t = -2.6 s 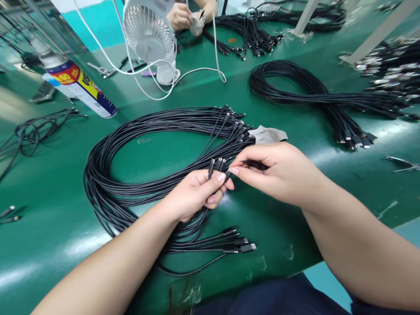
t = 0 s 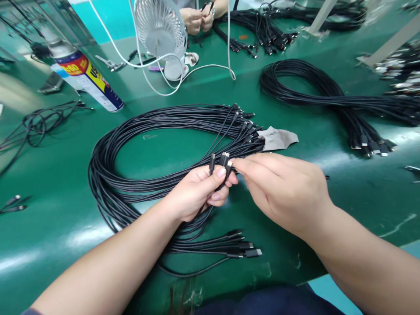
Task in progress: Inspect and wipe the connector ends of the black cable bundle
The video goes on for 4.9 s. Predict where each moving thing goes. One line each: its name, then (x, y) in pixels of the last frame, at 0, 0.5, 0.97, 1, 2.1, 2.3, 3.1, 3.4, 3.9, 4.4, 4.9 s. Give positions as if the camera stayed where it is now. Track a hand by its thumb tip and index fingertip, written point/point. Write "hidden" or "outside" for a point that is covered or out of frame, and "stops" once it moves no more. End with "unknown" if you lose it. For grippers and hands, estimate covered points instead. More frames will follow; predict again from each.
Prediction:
left hand: (231, 168)/(233, 184) (230, 168)/(233, 185) (233, 168)/(235, 183) (233, 168)/(234, 183) (234, 169)/(236, 182) (233, 169)/(236, 183) (235, 169)/(237, 182) (234, 170)/(236, 184) (235, 170)/(235, 185) (239, 171)/(239, 186) (241, 173)/(240, 188)
right hand: (244, 169)/(233, 164) (248, 169)/(231, 164) (245, 170)/(232, 163) (244, 170)/(232, 163) (242, 169)/(233, 164) (244, 169)/(232, 163) (243, 169)/(232, 163) (244, 169)/(232, 164) (246, 170)/(232, 164) (242, 165)/(237, 172) (243, 168)/(241, 179)

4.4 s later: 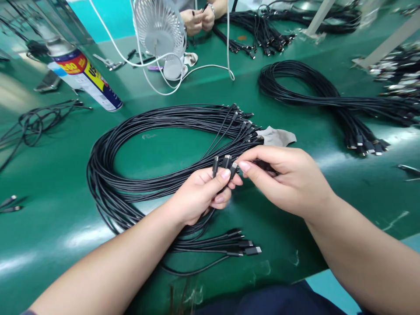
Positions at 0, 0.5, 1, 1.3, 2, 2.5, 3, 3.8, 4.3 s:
right hand: (242, 164)/(237, 171) (242, 167)/(241, 178) (242, 166)/(240, 175) (243, 168)/(241, 179) (246, 161)/(249, 172) (243, 171)/(242, 180) (247, 166)/(243, 174) (244, 170)/(242, 179) (249, 173)/(244, 181)

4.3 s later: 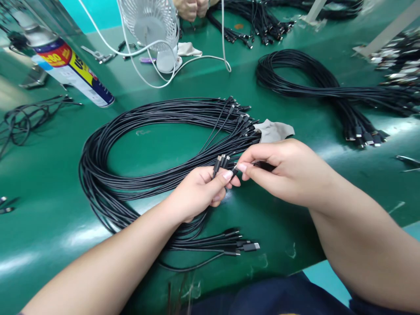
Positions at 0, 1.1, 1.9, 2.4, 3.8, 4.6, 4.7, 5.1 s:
small bunch of black USB cables: (223, 164) (221, 160) stops
thin black pick tool: (264, 165) (239, 154) (235, 156) (233, 157) hidden hidden hidden hidden
left hand: (239, 170)/(235, 186) (231, 166)/(232, 180) (234, 166)/(234, 178) (229, 163)/(232, 176) (232, 165)/(230, 178) (232, 165)/(233, 179) (232, 164)/(233, 179) (230, 165)/(234, 176)
right hand: (246, 168)/(240, 176) (248, 157)/(243, 160) (242, 163)/(231, 162) (242, 161)/(232, 154) (246, 164)/(229, 157) stops

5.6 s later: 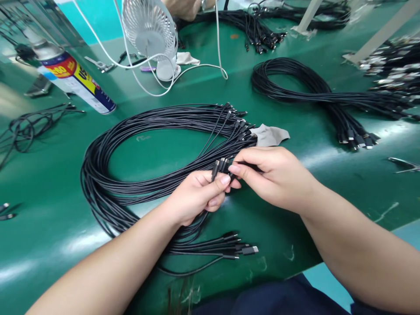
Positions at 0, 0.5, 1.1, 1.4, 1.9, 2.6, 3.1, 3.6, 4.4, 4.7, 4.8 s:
small bunch of black USB cables: (222, 168) (217, 164) (218, 167) (218, 167) (217, 165) (213, 163) stops
thin black pick tool: (249, 165) (256, 159) (258, 163) (258, 166) (266, 155) hidden hidden hidden hidden hidden hidden
left hand: (236, 178)/(232, 192) (235, 175)/(234, 183) (239, 179)/(235, 185) (238, 178)/(233, 184) (233, 171)/(233, 184) (230, 169)/(228, 181) stops
right hand: (231, 167)/(235, 179) (244, 162)/(240, 160) (236, 168)/(237, 174) (237, 166)/(235, 173) (238, 157)/(244, 160) (240, 167)/(233, 174) (243, 169)/(231, 171) stops

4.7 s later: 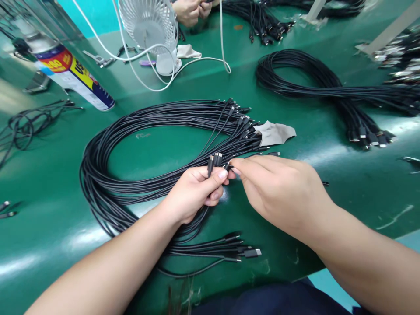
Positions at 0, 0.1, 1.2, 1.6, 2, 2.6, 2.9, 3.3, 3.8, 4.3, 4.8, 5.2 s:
thin black pick tool: hidden hidden hidden hidden hidden (252, 163) (249, 154) (266, 150) (260, 154) (256, 163) (255, 164) (260, 156)
right hand: (248, 168)/(234, 169) (248, 169)/(234, 169) (249, 168)/(236, 171) (249, 169)/(235, 169) (249, 169)/(236, 173) (230, 166)/(228, 168) (234, 155)/(237, 166) (239, 148)/(235, 153) (236, 156)/(243, 167) (232, 166)/(230, 174) (233, 167)/(231, 174) (240, 156)/(240, 163)

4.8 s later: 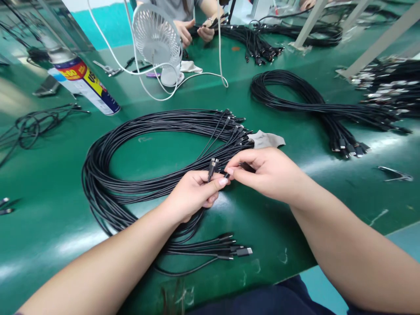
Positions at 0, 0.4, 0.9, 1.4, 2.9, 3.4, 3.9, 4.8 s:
small bunch of black USB cables: (213, 168) (210, 167) (204, 165) (202, 164) (205, 167) (205, 166) (205, 166) (205, 163)
thin black pick tool: (247, 167) (252, 160) (254, 160) hidden hidden hidden hidden (246, 166)
left hand: (234, 179)/(227, 186) (232, 178)/(225, 183) (233, 181)/(221, 178) (226, 173)/(217, 176) (229, 182)/(222, 178) (230, 184)/(221, 180) (232, 183)/(221, 179) (230, 178)/(214, 176)
right hand: (228, 170)/(226, 177) (234, 160)/(234, 167) (237, 159)/(230, 160) (236, 172)/(224, 174) (239, 171)/(226, 174) (238, 171)/(224, 170) (239, 172)/(222, 162) (235, 164)/(226, 168)

